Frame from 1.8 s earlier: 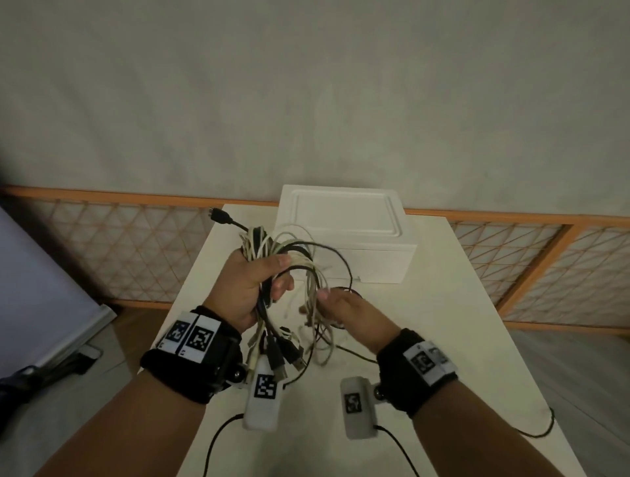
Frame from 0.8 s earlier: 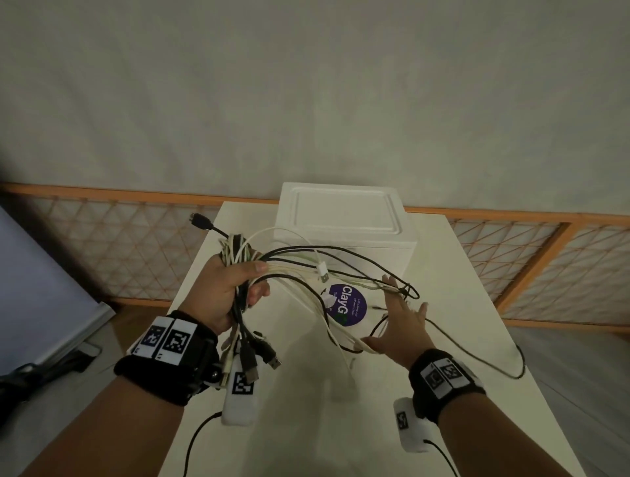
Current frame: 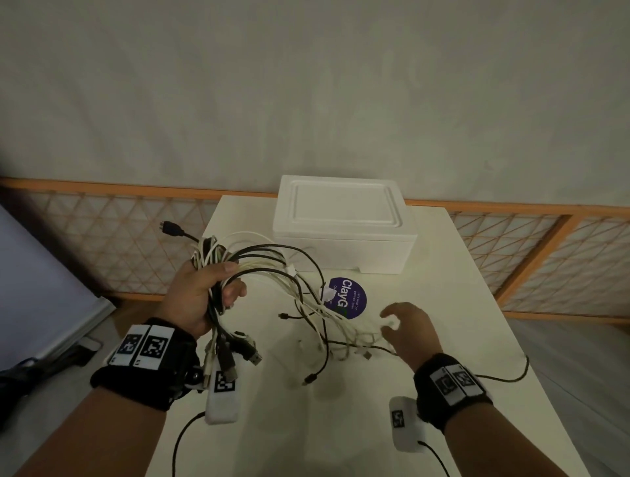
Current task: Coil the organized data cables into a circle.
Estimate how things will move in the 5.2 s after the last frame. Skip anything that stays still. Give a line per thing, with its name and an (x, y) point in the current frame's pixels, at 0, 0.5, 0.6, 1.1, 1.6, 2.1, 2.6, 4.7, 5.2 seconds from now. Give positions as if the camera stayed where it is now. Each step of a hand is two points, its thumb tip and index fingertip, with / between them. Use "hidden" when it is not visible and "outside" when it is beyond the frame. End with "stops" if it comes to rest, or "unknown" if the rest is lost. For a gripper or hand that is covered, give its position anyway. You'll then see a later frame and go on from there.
bundle of black and white data cables: (246, 270) (235, 260) (235, 258) (247, 267) (239, 251) (293, 280) (331, 299) (350, 306) (342, 281)
left hand: (235, 264)/(235, 283) (228, 254)/(221, 275) (222, 255)/(218, 275) (229, 261)/(230, 279) (214, 243)/(212, 258) (316, 273)/(305, 287) (362, 331)/(352, 315) (383, 319)/(387, 316) (363, 256)/(362, 258)
right hand: (384, 328)/(380, 316) (341, 344)/(333, 345) (339, 338)/(326, 340) (378, 284)/(382, 291) (413, 315)/(428, 318) (319, 314)/(338, 218) (372, 284)/(379, 280) (336, 276)/(330, 275) unknown

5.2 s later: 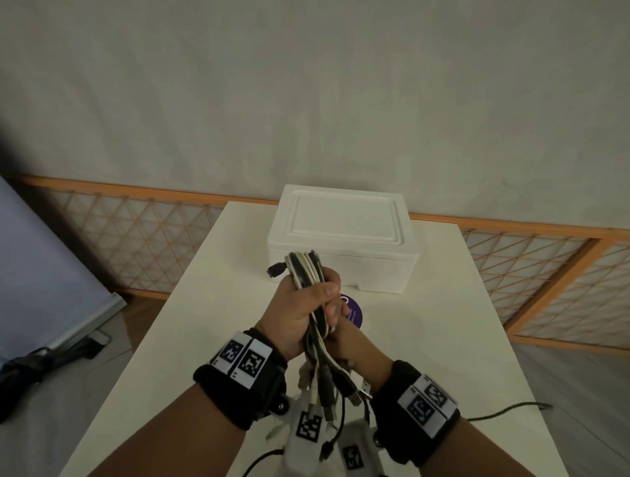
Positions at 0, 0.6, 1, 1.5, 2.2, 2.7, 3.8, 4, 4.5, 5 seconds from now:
bundle of black and white data cables: (313, 310) (304, 315) (303, 300) (298, 310) (300, 332) (324, 339) (332, 337) (322, 329) (294, 307) (293, 316)
left hand: (338, 285)/(338, 287) (325, 279)/(324, 282) (339, 301)/(333, 302) (336, 324)/(328, 314) (312, 321)/(326, 352) (351, 380)/(352, 371) (337, 365)/(345, 325) (322, 345)/(317, 354) (303, 313)/(294, 323) (303, 308)/(298, 318)

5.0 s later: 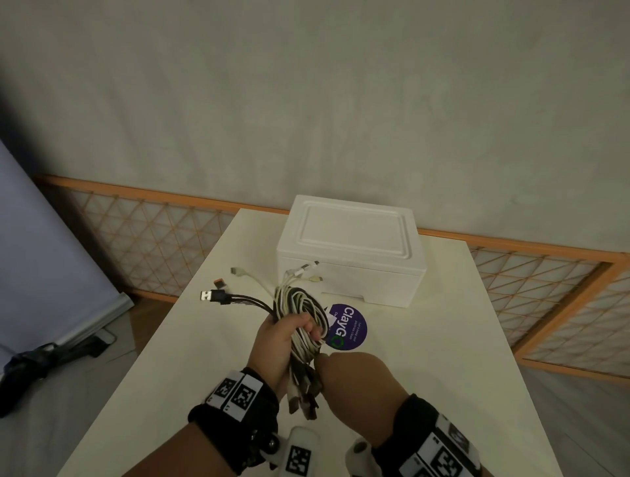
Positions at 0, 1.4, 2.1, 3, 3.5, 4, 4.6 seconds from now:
bundle of black and white data cables: (299, 323) (313, 347) (327, 358) (321, 353) (323, 345) (316, 355) (305, 352)
left hand: (309, 316)/(305, 325) (336, 368)/(333, 367) (332, 378)/(335, 372) (328, 384)/(326, 335) (338, 362)/(333, 327) (312, 343)/(312, 346) (309, 341)/(304, 341)
right hand: (332, 370)/(327, 369) (306, 335)/(309, 332) (320, 353)/(310, 331) (327, 342)/(335, 342) (327, 337)/(323, 310) (349, 329)/(348, 329) (370, 320)/(377, 308)

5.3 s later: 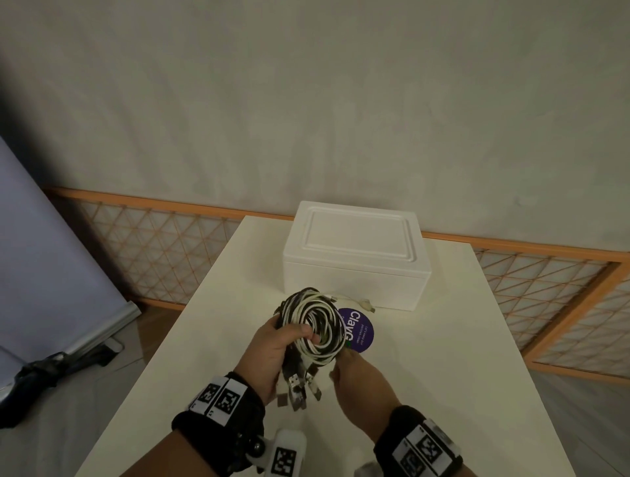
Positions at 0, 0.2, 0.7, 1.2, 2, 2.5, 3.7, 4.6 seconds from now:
bundle of black and white data cables: (311, 329) (298, 318) (309, 321) (308, 318) (319, 354) (322, 347) (331, 337) (332, 322)
left hand: (315, 331)/(316, 328) (311, 323)/(311, 309) (320, 346)/(320, 310) (320, 349)/(320, 308) (322, 379)/(331, 340) (307, 367)/(333, 330) (327, 333)/(328, 311) (329, 322)/(332, 301)
right hand: (332, 367)/(327, 346) (348, 372)/(334, 360) (325, 348)/(326, 344) (320, 344)/(322, 338) (327, 355)/(301, 314) (321, 350)/(315, 317) (327, 335)/(334, 309) (338, 321)/(341, 313)

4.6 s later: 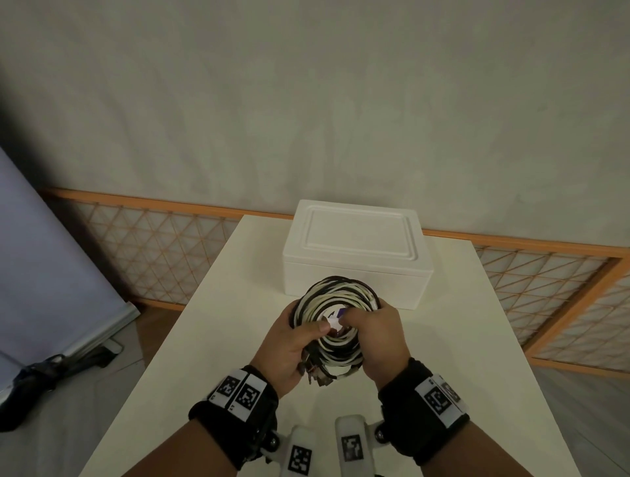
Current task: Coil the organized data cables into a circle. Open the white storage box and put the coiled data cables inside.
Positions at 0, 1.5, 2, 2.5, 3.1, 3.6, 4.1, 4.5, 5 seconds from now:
bundle of black and white data cables: (335, 325) (305, 317) (329, 345) (331, 342) (253, 359) (218, 362) (274, 326) (314, 289) (323, 265)
white storage box drawer: (357, 278) (357, 278) (357, 278) (357, 278) (357, 278) (357, 284) (358, 320) stops
left hand: (331, 325)/(334, 303) (292, 323)/(290, 316) (319, 354)/(323, 332) (324, 348)/(336, 318) (248, 359)/(245, 344) (219, 361)/(209, 351) (268, 329)/(265, 310) (309, 292)/(309, 270) (319, 318)/(294, 279)
right hand: (341, 323)/(343, 315) (334, 335)/(377, 293) (329, 344)/(332, 314) (328, 332)/(331, 313) (348, 306)/(337, 306) (346, 282)/(348, 282) (347, 355)/(341, 360) (316, 282)/(320, 265) (325, 259)/(329, 248)

